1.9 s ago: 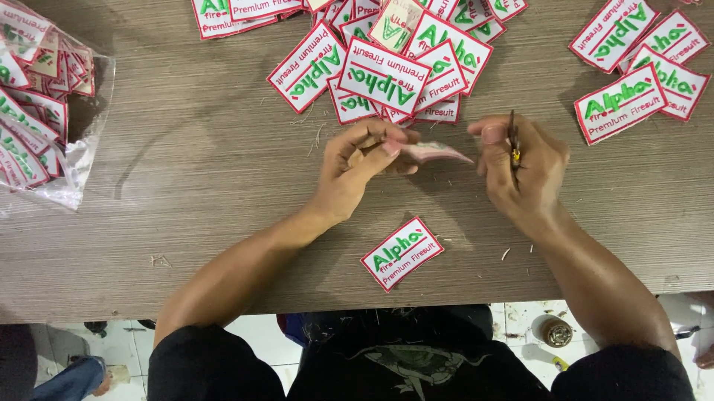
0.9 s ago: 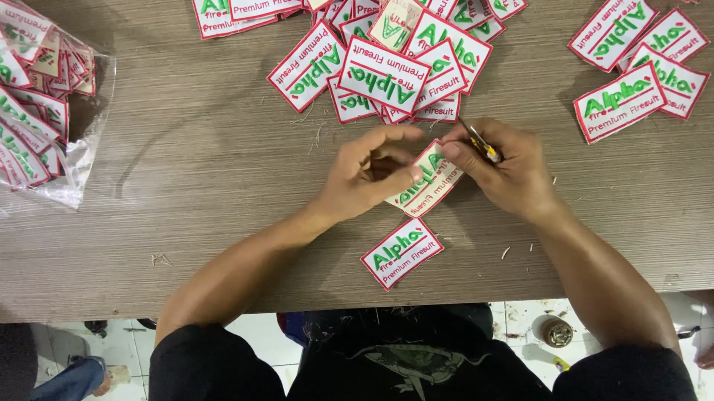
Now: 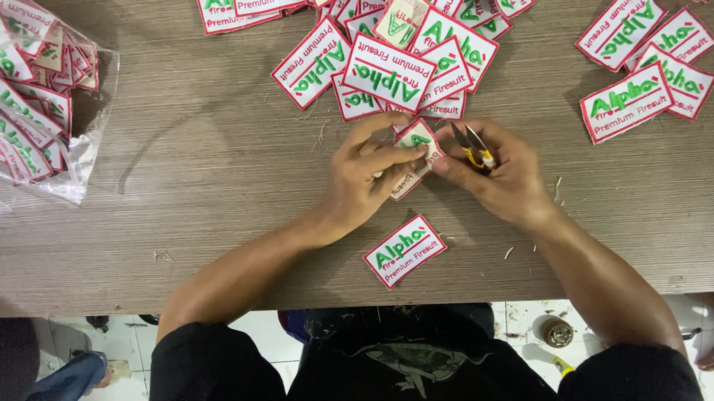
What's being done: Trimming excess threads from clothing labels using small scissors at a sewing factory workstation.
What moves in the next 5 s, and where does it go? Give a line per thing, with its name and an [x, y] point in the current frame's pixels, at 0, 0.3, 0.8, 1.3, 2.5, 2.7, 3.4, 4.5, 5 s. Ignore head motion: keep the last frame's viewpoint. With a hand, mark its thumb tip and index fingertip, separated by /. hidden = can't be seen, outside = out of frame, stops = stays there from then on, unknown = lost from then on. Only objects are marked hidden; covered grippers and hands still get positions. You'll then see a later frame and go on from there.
white Alpha label with red border: [408, 159] [415, 147] [433, 126] [438, 115] [453, 134] [451, 133] [455, 130] [464, 139] [440, 145]
yellow-handled thread snips: [475, 150] [487, 135] [514, 110] hidden [495, 128] [492, 129] [444, 155] [518, 112] [489, 127]
left hand: [412, 157]/[425, 151] [400, 140]/[408, 139] [384, 123]/[407, 115] [410, 141]/[414, 135] [397, 127]/[406, 133] [391, 125]/[403, 135] [396, 134]/[402, 145] [386, 129]/[388, 94] [423, 159]/[429, 146]
right hand: [432, 162]/[442, 133] [442, 136]/[452, 113] [466, 116]/[478, 108] [510, 127]/[504, 111] [462, 125]/[479, 139] [468, 123]/[479, 138] [437, 159]/[462, 148] [488, 110]/[490, 142] [456, 125]/[463, 163]

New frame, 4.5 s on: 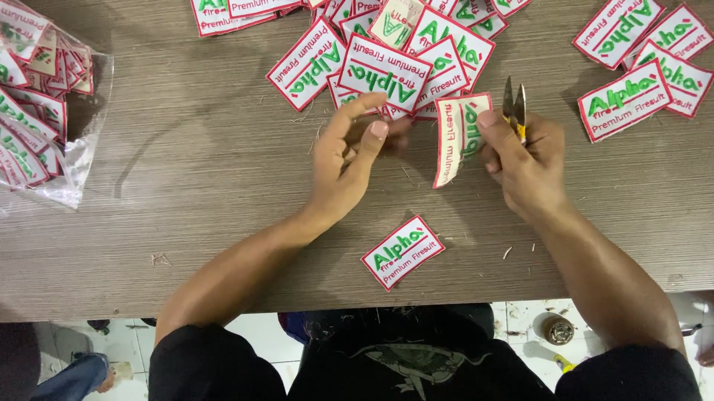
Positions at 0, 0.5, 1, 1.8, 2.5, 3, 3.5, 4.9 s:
white Alpha label with red border: [461, 139] [436, 146] [443, 138] [457, 172] [451, 181] [443, 191] [437, 174] [361, 75]
yellow-handled thread snips: [514, 113] [485, 128] [496, 122] [498, 129] [496, 134] [457, 154] [474, 150] [422, 228]
left hand: [381, 132]/[383, 96] [419, 161]/[425, 148] [369, 121]/[390, 123] [389, 130]/[379, 96] [415, 162]/[418, 152] [416, 161]/[422, 162] [410, 144]/[416, 141] [358, 124]/[348, 93]
right hand: [484, 111]/[487, 142] [452, 126]/[459, 164] [467, 122]/[462, 151] [502, 131]/[466, 150] [506, 141]/[466, 134] [448, 156]/[445, 162] [457, 163]/[454, 159] [442, 224]/[420, 208]

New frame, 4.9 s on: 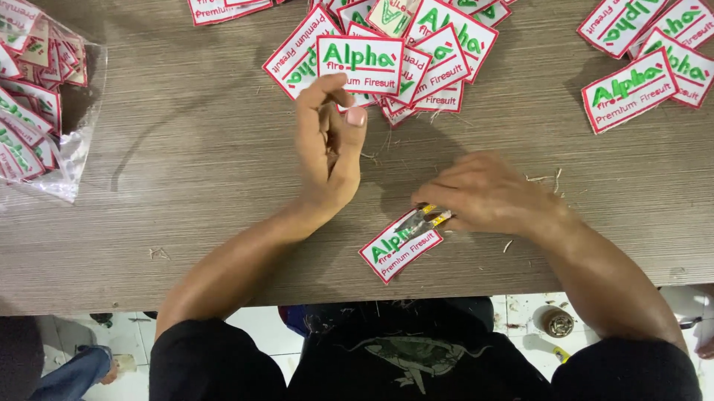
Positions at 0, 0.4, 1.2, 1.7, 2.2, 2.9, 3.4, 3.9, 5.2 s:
white Alpha label with red border: [400, 245] [403, 179] [426, 169] [414, 166] [409, 180] [410, 186] stops
yellow-handled thread snips: [422, 222] [467, 166] [477, 151] [476, 137] [472, 153] [465, 159] [464, 159] [486, 149] [465, 152]
left hand: [355, 114]/[346, 82] [408, 165]/[428, 140] [405, 135]/[410, 127] [413, 152]/[414, 142] [419, 164]/[422, 153] [422, 170]/[423, 162] [420, 173]/[420, 165] [420, 164]/[409, 175] [422, 167]/[403, 178]
right hand: [442, 218]/[419, 201] [455, 178]/[444, 152] [443, 151]/[458, 158] [483, 132]/[454, 129] [456, 156]/[467, 160] [447, 158]/[454, 172] [445, 160]/[453, 173] [446, 164]/[451, 146] [447, 155]/[455, 160]

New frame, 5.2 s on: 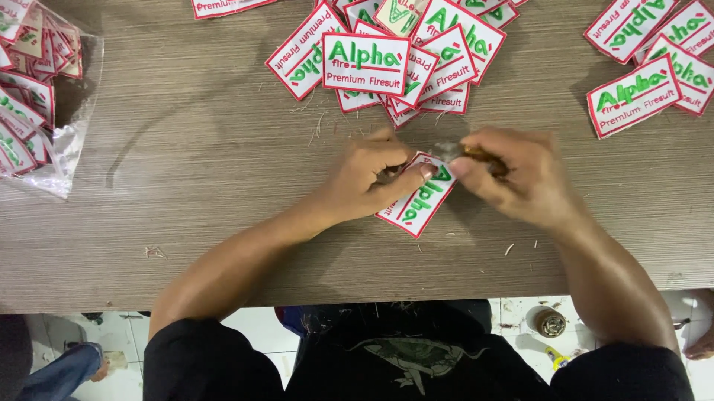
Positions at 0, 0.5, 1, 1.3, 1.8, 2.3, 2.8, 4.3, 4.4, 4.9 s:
white Alpha label with red border: [417, 194] [416, 198] [420, 185] [437, 206] [454, 178] [449, 183] [448, 184] [440, 153] [436, 153] [433, 161]
yellow-handled thread snips: [471, 155] [460, 166] [487, 140] [484, 142] [479, 138] [475, 155] [474, 157] [487, 143] [472, 149] [465, 153]
left hand: [428, 170]/[408, 180] [429, 175]/[400, 189] [414, 162]/[423, 170] [401, 165]/[434, 136] [418, 158]/[431, 138] [424, 164]/[433, 147] [423, 163]/[433, 151] [412, 147]/[402, 109] [413, 146]/[400, 99] [418, 149]/[407, 87]
right hand: [453, 158]/[461, 163] [447, 160]/[460, 175] [442, 150]/[472, 153] [437, 161]/[467, 160] [478, 134]/[467, 155] [456, 156]/[463, 169] [454, 152]/[464, 174] [459, 149]/[471, 131] [458, 156]/[475, 137] [447, 151]/[472, 141]

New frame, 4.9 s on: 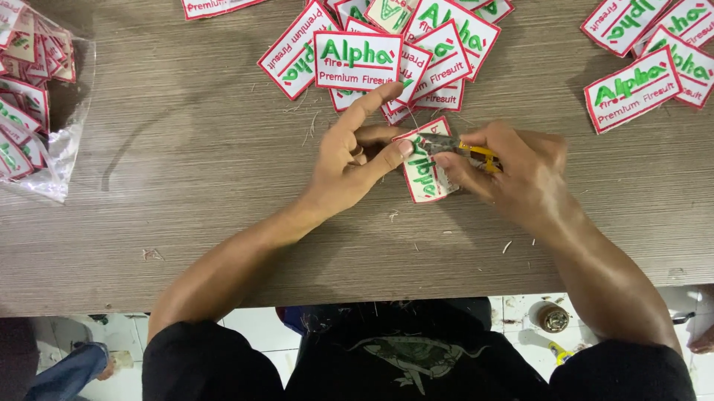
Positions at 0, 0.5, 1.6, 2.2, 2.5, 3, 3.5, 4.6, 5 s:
white Alpha label with red border: [427, 160] [436, 166] [435, 133] [433, 134] [431, 142] [438, 143] [436, 139] [428, 120] [422, 127]
yellow-handled thread snips: [461, 151] [470, 150] [458, 146] [455, 147] [458, 146] [451, 153] [484, 133] [474, 132] [473, 124]
left hand: [412, 149]/[400, 86] [404, 143]/[420, 125] [409, 147]/[390, 90] [407, 152]/[389, 104] [404, 146]/[389, 107] [407, 153]/[388, 117] [398, 124]/[405, 122] [420, 157]/[417, 151] [414, 158]/[419, 117]
right hand: [442, 150]/[467, 139] [440, 155]/[453, 155] [442, 151]/[465, 135] [441, 150]/[461, 145] [445, 146]/[457, 152] [439, 154]/[453, 160] [458, 134]/[466, 141] [449, 140]/[461, 126] [463, 134]/[485, 111]

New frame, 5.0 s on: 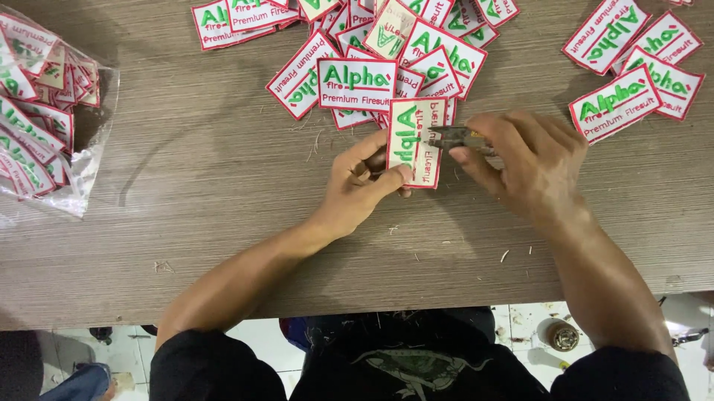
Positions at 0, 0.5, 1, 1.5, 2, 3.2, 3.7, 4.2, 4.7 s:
white Alpha label with red border: [416, 143] [417, 148] [417, 132] [390, 142] [394, 144] [398, 138] [406, 137] [398, 137] [389, 119]
yellow-handled thread snips: [463, 139] [452, 147] [452, 160] [453, 181] [444, 172] [452, 164] [463, 162] [439, 202] [431, 231]
left hand: [410, 172]/[413, 134] [411, 174]/[417, 147] [404, 160]/[404, 130] [401, 151]/[408, 155] [404, 153]/[412, 168] [379, 136]/[388, 136] [401, 168]/[413, 142] [415, 156]/[413, 152] [394, 135]/[402, 146]
right hand: [454, 148]/[474, 127] [440, 159]/[461, 141] [443, 170]/[463, 152] [439, 198]/[453, 169] [431, 177]/[451, 163] [429, 160]/[430, 169] [444, 154]/[439, 164] [449, 186]/[430, 167] [414, 221]/[406, 203]

